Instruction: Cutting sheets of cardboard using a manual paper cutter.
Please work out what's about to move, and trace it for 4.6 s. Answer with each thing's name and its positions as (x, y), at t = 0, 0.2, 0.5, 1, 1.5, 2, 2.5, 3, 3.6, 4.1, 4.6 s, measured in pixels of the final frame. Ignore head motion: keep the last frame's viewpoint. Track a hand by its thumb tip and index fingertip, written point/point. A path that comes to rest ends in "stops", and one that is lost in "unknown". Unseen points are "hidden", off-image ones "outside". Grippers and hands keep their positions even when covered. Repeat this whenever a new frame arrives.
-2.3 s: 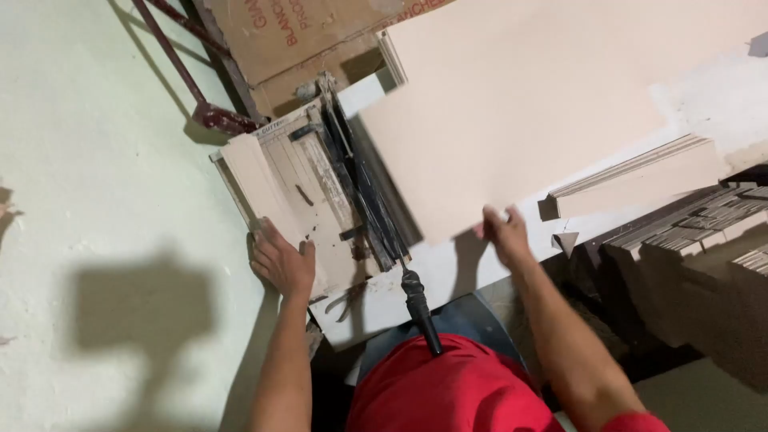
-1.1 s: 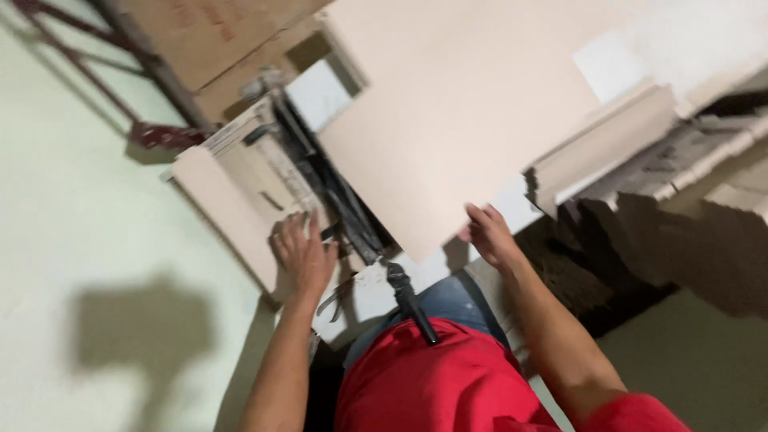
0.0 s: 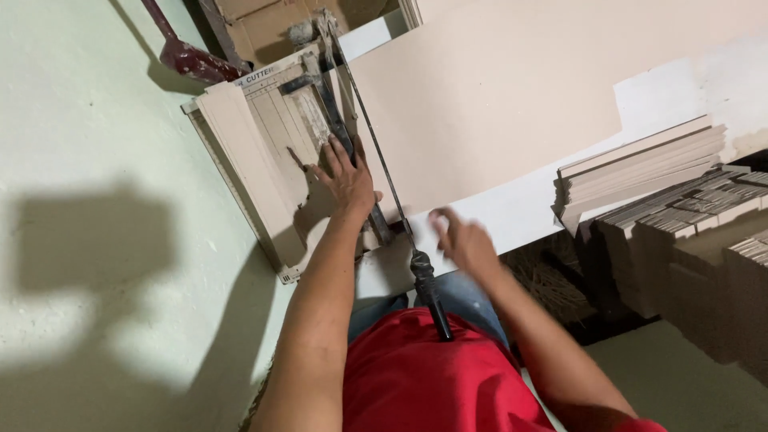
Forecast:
beige cardboard sheet: (480, 114) (483, 116) (485, 112) (490, 101) (491, 99) (474, 102) (479, 103) (482, 123) (475, 105) (467, 102) (467, 102)
paper cutter blade arm with black handle: (415, 252) (411, 242) (413, 237) (415, 250) (415, 250) (413, 241) (414, 247) (416, 249) (416, 249) (412, 225) (418, 250)
cardboard strip: hidden hidden (366, 142) (271, 162) (258, 165) (258, 165) (258, 165) hidden hidden hidden hidden
cardboard strip: hidden hidden hidden hidden hidden hidden (362, 140) (242, 191) stops
cardboard strip: hidden hidden hidden hidden hidden hidden hidden hidden hidden (368, 142) (305, 164)
left hand: (382, 196)/(354, 151) (381, 198)/(356, 144) (381, 195)/(355, 139) (325, 223)/(334, 220) (363, 197)/(352, 155) (384, 202)/(354, 144) (388, 202)/(393, 170) (290, 218)/(297, 214) (383, 196)/(354, 143) (381, 197)/(354, 140) (360, 228)/(365, 232)
right hand: (430, 224)/(430, 216) (411, 288)/(420, 244) (418, 281)/(427, 238) (493, 178)/(491, 190) (461, 189)/(458, 195) (390, 312)/(423, 240) (417, 298)/(435, 244) (487, 201)/(491, 205) (438, 213)/(439, 224) (423, 273)/(426, 238) (457, 208)/(461, 213)

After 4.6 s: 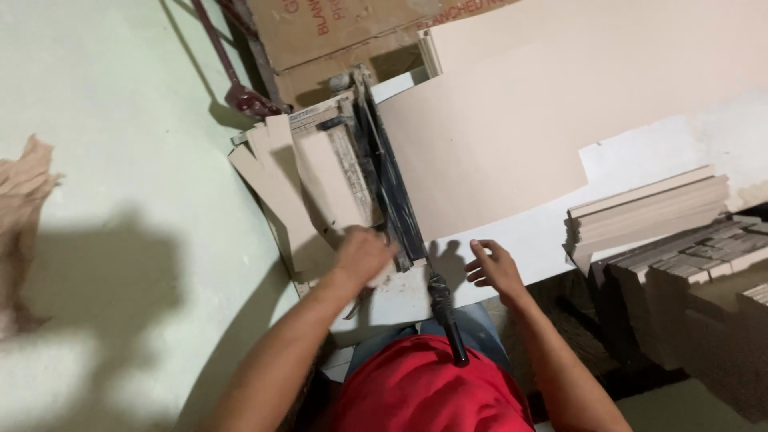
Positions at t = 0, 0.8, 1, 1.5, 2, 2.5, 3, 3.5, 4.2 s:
beige cardboard sheet: (480, 144) (492, 169) (483, 146) (476, 154) (482, 146) (482, 146) (482, 167) (466, 157) (475, 149)
paper cutter blade arm with black handle: (432, 274) (432, 274) (432, 274) (431, 268) (427, 253) (433, 270) (433, 270) (433, 270) (428, 252)
cardboard strip: (334, 192) (295, 194) (288, 192) (288, 192) (288, 192) (288, 192) hidden hidden hidden
cardboard strip: hidden hidden hidden hidden (392, 175) (388, 192) (285, 199) stops
left hand: (380, 253)/(384, 257) (300, 182)/(257, 149) (339, 184)/(315, 153) (403, 224)/(380, 171) (400, 223)/(382, 173) (402, 234)/(408, 225) (342, 226)/(343, 219) (401, 226)/(381, 176) (401, 227)/(383, 174)
right hand: (472, 239)/(475, 245) (481, 244)/(476, 255) (472, 226)/(466, 235) (413, 316)/(440, 265) (434, 297)/(440, 264) (460, 253)/(457, 258) (476, 239)/(477, 247) (448, 251)/(450, 249) (443, 301)/(444, 266)

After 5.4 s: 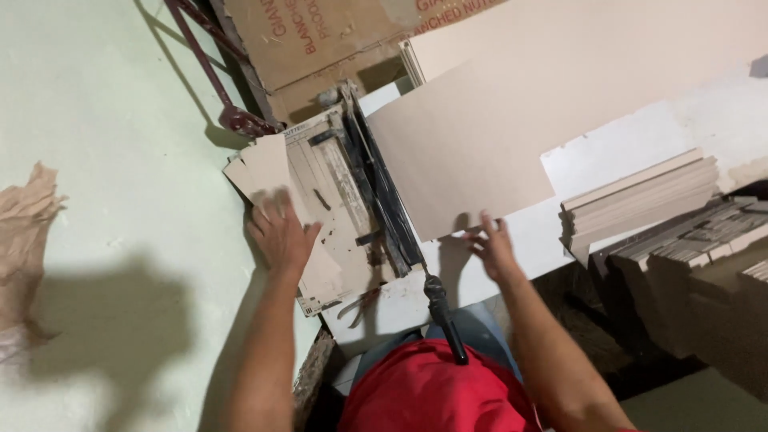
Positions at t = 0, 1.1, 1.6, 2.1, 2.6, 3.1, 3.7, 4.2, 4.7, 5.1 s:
beige cardboard sheet: (462, 150) (443, 160) (448, 152) (448, 152) (455, 187) (428, 159) (430, 157) (439, 156) (439, 156) (435, 187)
paper cutter blade arm with black handle: (427, 274) (427, 274) (423, 252) (428, 272) (428, 272) (428, 272) (424, 264) (423, 250) (425, 273) (425, 273)
cardboard strip: hidden hidden (383, 188) (339, 211) (291, 214) (281, 208) (281, 208) (281, 208) hidden hidden
cardboard strip: hidden hidden hidden hidden hidden hidden hidden (383, 181) (359, 205) (278, 211)
left hand: (319, 223)/(282, 192) (393, 228)/(374, 197) (394, 228)/(372, 183) (384, 265)/(386, 270) (322, 223)/(275, 189) (390, 218)/(366, 171) (396, 231)/(373, 185) (396, 230)/(373, 183) (395, 264)/(392, 269) (323, 254)/(328, 244)
right hand: (483, 211)/(486, 215) (452, 250)/(455, 257) (436, 302)/(435, 263) (460, 235)/(461, 249) (478, 244)/(483, 254) (450, 227)/(446, 238) (433, 306)/(438, 270) (439, 297)/(439, 263) (466, 227)/(473, 232) (472, 246)/(473, 249)

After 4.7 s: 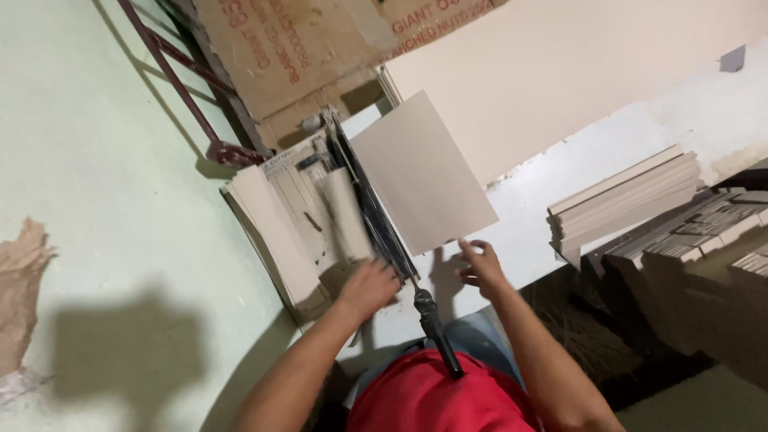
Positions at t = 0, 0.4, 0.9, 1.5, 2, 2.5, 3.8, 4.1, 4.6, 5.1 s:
beige cardboard sheet: (422, 174) (422, 200) (406, 180) (418, 176) (410, 175) (414, 215) (407, 185) (407, 185) (399, 185) (394, 184)
paper cutter blade arm with black handle: (418, 288) (418, 288) (418, 288) (419, 271) (423, 281) (423, 281) (421, 271) (418, 274) (419, 286) (419, 286)
cardboard strip: (350, 222) (272, 233) (266, 238) (266, 238) hidden hidden hidden hidden hidden hidden
cardboard strip: hidden hidden hidden (374, 197) (294, 227) (279, 230) (276, 228) (276, 228) hidden hidden
cardboard strip: hidden hidden hidden hidden hidden hidden (374, 200) (373, 199) (295, 232) (271, 248)
left hand: (390, 278)/(387, 283) (317, 273)/(322, 262) (388, 243)/(363, 207) (390, 243)/(368, 198) (351, 276)/(350, 281) (286, 223)/(238, 205) (391, 242)/(364, 196) (390, 241)/(367, 200) (357, 281)/(363, 281) (312, 279)/(318, 273)
right hand: (457, 237)/(465, 242) (465, 255)/(466, 258) (437, 245)/(440, 251) (429, 315)/(428, 274) (452, 223)/(473, 195) (467, 252)/(468, 225) (440, 312)/(433, 275) (428, 316)/(430, 274) (420, 246)/(447, 211) (439, 231)/(439, 226)

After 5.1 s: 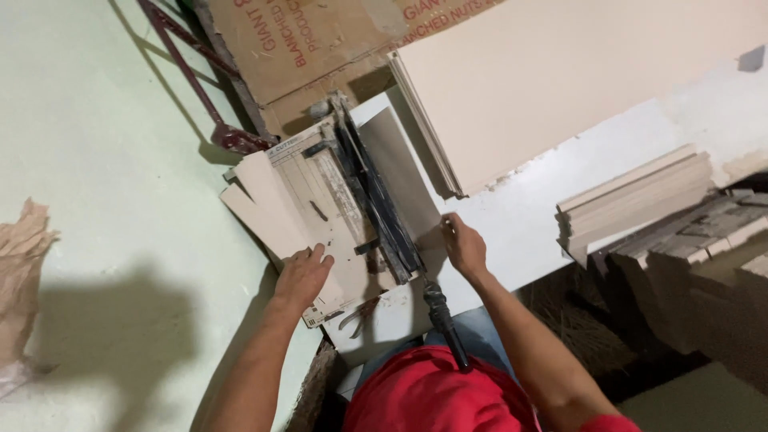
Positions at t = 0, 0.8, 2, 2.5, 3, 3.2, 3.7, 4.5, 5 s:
beige cardboard sheet: (402, 178) (399, 189) (405, 182) (403, 178) (405, 168) (414, 208) (382, 190) (404, 185) (404, 185)
paper cutter blade arm with black handle: (426, 282) (426, 282) (421, 261) (428, 281) (428, 281) (428, 281) (428, 281) (424, 260) (429, 274)
cardboard strip: hidden hidden (378, 197) (366, 224) (276, 225) (280, 230) (276, 217) stops
left hand: (318, 272)/(324, 266) (384, 235)/(369, 199) (396, 235)/(368, 191) (405, 279)/(408, 279) (322, 241)/(304, 228) (300, 211)/(241, 205) (328, 213)/(305, 182) (392, 231)/(367, 185) (397, 230)/(384, 193)
right hand: (447, 226)/(446, 222) (442, 222)/(443, 214) (438, 301)/(435, 265) (431, 231)/(445, 213) (441, 217)/(443, 209) (448, 243)/(448, 236) (424, 225)/(421, 220) (436, 304)/(435, 269) (426, 317)/(438, 271)

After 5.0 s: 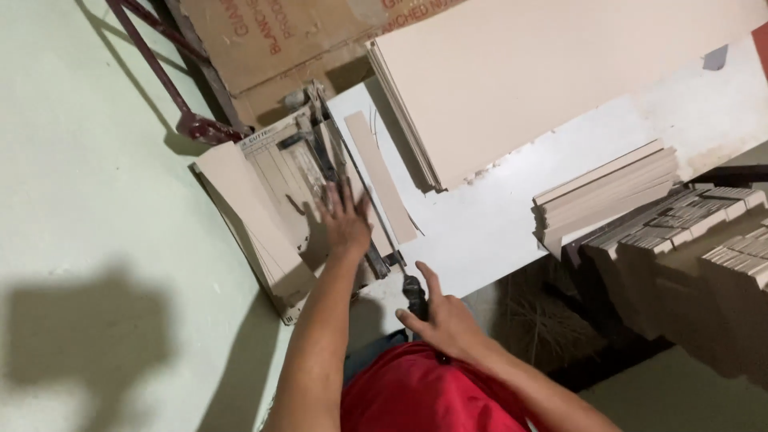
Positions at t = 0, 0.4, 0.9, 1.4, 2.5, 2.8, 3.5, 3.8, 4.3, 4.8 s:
beige cardboard sheet: (382, 178) (374, 171) (380, 181) (353, 181) (352, 181) (352, 187) (236, 231) (255, 226) (249, 221) (249, 221)
paper cutter blade arm with black handle: (404, 270) (404, 271) (404, 271) (404, 271) (402, 254) (402, 269) (404, 275) stops
cardboard strip: (356, 186) (309, 229) (254, 220) (245, 217) (245, 217) (245, 217) hidden hidden hidden hidden
left hand: (372, 226)/(358, 188) (363, 274)/(366, 273) (294, 234)/(239, 217) (315, 221)/(287, 188) (371, 232)/(347, 188) (380, 215)/(369, 195) (221, 211)/(209, 206) (264, 199)/(210, 202) (293, 210)/(236, 199) (453, 170)/(421, 150)
right hand: (403, 313)/(413, 266) (409, 223)/(412, 204) (400, 223)/(407, 218) (387, 211)/(381, 203) (415, 303)/(415, 262) (412, 317)/(415, 276) (500, 279)/(507, 268) (524, 307)/(534, 298) (505, 299)/(511, 287) (484, 170)/(492, 159)

